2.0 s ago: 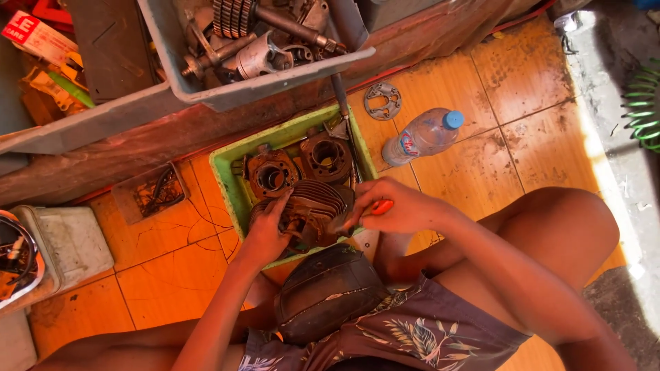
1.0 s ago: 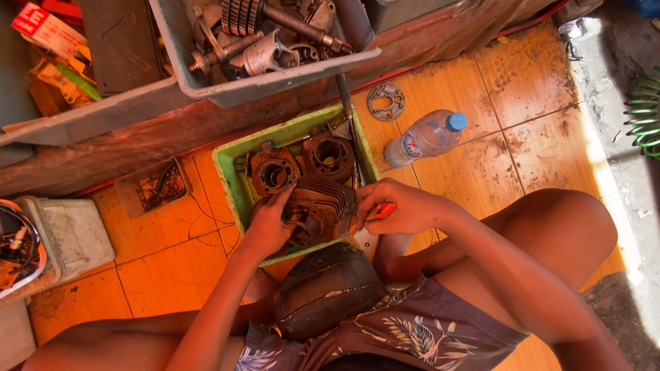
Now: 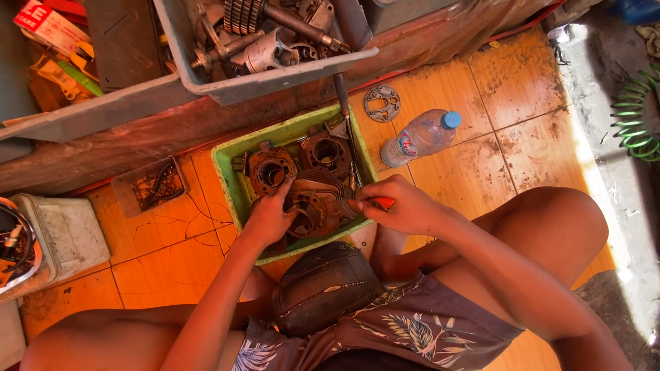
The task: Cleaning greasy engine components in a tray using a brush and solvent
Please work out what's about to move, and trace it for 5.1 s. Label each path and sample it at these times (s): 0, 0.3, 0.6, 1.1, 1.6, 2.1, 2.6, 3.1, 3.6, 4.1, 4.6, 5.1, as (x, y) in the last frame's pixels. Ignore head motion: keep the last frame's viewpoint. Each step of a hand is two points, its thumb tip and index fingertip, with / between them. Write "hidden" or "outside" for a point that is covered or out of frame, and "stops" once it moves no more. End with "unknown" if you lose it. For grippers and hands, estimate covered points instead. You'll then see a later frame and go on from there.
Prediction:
orange-handled brush: (367, 204) (357, 208) (354, 210) (350, 208) (341, 226) (334, 244) (327, 260) (360, 196) (346, 209) (331, 217) (342, 211) (345, 207)
finned engine cylinder block: (315, 204) (313, 205) (313, 205) (312, 207) (313, 204) (314, 204) (313, 206) (317, 202) (316, 195) (321, 189) stops
left hand: (293, 213)/(292, 177) (293, 211)/(290, 176) (292, 214)/(290, 178) (290, 215)/(289, 180) (292, 215)/(290, 178) (292, 212)/(290, 180) (293, 207)/(289, 179) (299, 202)/(292, 177) (299, 186)/(290, 182) (301, 178)/(291, 171) (306, 180)/(295, 188) (309, 183)/(296, 199)
right hand: (364, 206)/(363, 211) (354, 211)/(351, 214) (346, 210)/(343, 213) (343, 208)/(338, 209) (334, 228)/(344, 231) (330, 250)/(341, 250) (323, 264)/(322, 255) (352, 200)/(356, 200) (340, 218)/(338, 208) (329, 221)/(327, 215) (341, 216)/(344, 216) (347, 214)/(351, 213)

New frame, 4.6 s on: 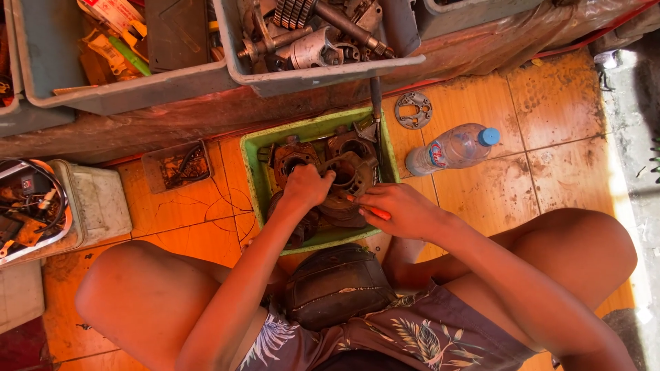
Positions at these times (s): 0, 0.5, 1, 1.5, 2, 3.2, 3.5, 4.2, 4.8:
orange-handled brush: (366, 207) (370, 204) (362, 222) (391, 170) (392, 169) (389, 172) (391, 171) (398, 156) (394, 148)
left hand: (330, 174)/(317, 181) (332, 177)/(318, 193) (330, 178)/(315, 191) (334, 175)/(319, 156) (353, 176)/(327, 155) (328, 179)/(325, 159) (326, 183)/(330, 172) (336, 189)/(340, 175) (327, 193)/(339, 174)
right hand: (365, 213)/(367, 212) (371, 210)/(375, 210) (359, 222)/(359, 227) (386, 168)/(379, 175) (386, 169)/(380, 173) (380, 179)/(376, 183) (385, 175)/(383, 179) (393, 157)/(388, 161) (392, 144)/(389, 148)

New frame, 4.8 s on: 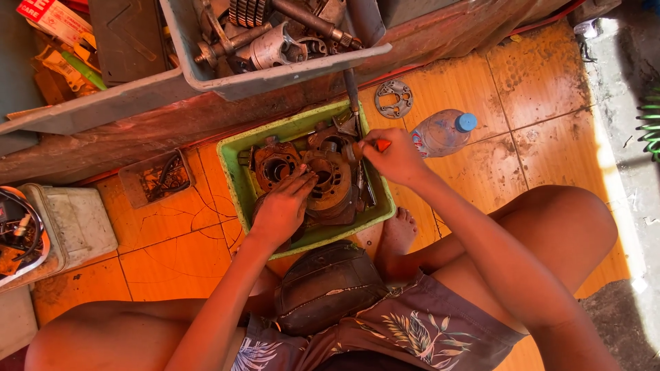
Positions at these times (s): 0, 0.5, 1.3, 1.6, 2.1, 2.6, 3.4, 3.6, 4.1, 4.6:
orange-handled brush: (369, 147) (366, 171) (338, 201) (331, 203) (315, 194) (311, 185) (310, 184) (315, 183) (320, 174) (323, 188)
left hand: (306, 196)/(317, 177) (304, 193)/(318, 174) (294, 213)/(287, 185) (291, 210)/(281, 181) (291, 200)/(291, 188) stops
right hand: (367, 143)/(365, 148) (359, 172)/(358, 174) (334, 203)/(334, 200) (326, 207)/(323, 202) (308, 198)/(311, 197) (299, 190)/(308, 188) (299, 186)/(311, 190) (303, 189)/(309, 186) (311, 181)/(316, 177) (311, 202)/(316, 188)

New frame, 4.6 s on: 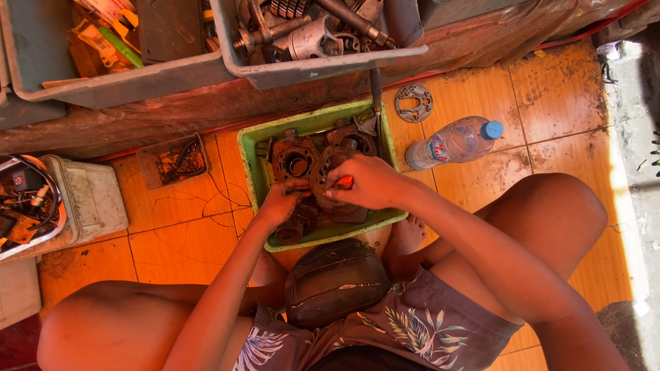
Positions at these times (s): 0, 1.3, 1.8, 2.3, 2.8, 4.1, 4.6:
orange-handled brush: (340, 182) (352, 182) (342, 167) (336, 169) (323, 178) (321, 160) (335, 153)
right hand: (328, 196)/(333, 183) (345, 192)/(348, 190) (335, 171)/(337, 174) (326, 176)/(331, 165) (315, 179)/(313, 174) (312, 166)/(318, 165) (326, 150)/(326, 149)

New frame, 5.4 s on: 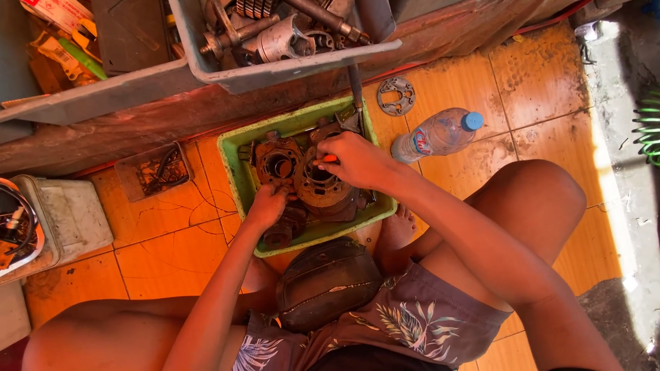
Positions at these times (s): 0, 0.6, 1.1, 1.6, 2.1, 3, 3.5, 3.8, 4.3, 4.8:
orange-handled brush: (326, 160) (323, 162) (312, 172) (313, 157) (310, 155) (321, 147) (326, 139) (329, 139) (329, 164) (328, 189)
finned engine cylinder block: (326, 184) (330, 190) (328, 198) (328, 188) (327, 189) (330, 187) (331, 188) (330, 189) (330, 191) (327, 192)
left hand: (291, 184)/(294, 182) (284, 196)/(278, 191) (304, 216)/(306, 192) (310, 225)/(308, 195) (310, 227)/(308, 197) (310, 219)/(310, 192) (310, 219)/(309, 192) (310, 220)/(308, 194) (310, 220)/(308, 195) (305, 221)/(302, 196)
right hand: (320, 167)/(317, 158) (316, 167)/(314, 160) (301, 176)/(309, 177) (305, 161)/(315, 162) (300, 159)/(302, 157) (306, 155)/(312, 163) (322, 139)/(324, 136) (322, 140)/(328, 150) (322, 166)/(331, 174) (325, 197)/(313, 197)

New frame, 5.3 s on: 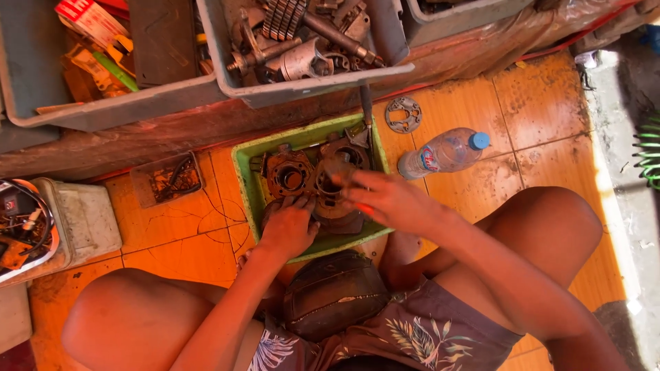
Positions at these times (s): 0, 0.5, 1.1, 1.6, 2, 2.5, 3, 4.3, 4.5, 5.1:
orange-handled brush: (353, 196) (352, 210) (351, 213) (365, 200) (386, 178) (375, 171) (369, 174) (379, 190) (379, 192) (395, 177)
finned engine cylinder block: (335, 196) (334, 191) (329, 193) (334, 190) (336, 194) (335, 204) (337, 211) (344, 216) stops
left hand: (317, 224)/(314, 201) (317, 221)/(314, 199) (323, 214)/(304, 182) (327, 211)/(325, 187) (348, 217)/(335, 194) (351, 248)/(342, 216) (343, 259)/(340, 244) (344, 249)/(337, 237) (345, 248)/(335, 193) (350, 243)/(359, 188)
right hand: (354, 203)/(350, 200) (356, 216)/(346, 213) (354, 218)/(345, 215) (361, 208)/(350, 198) (381, 185)/(384, 181) (366, 177)/(363, 168) (363, 182)/(360, 171) (373, 194)/(376, 196) (372, 198)/(376, 199) (390, 179)/(388, 179)

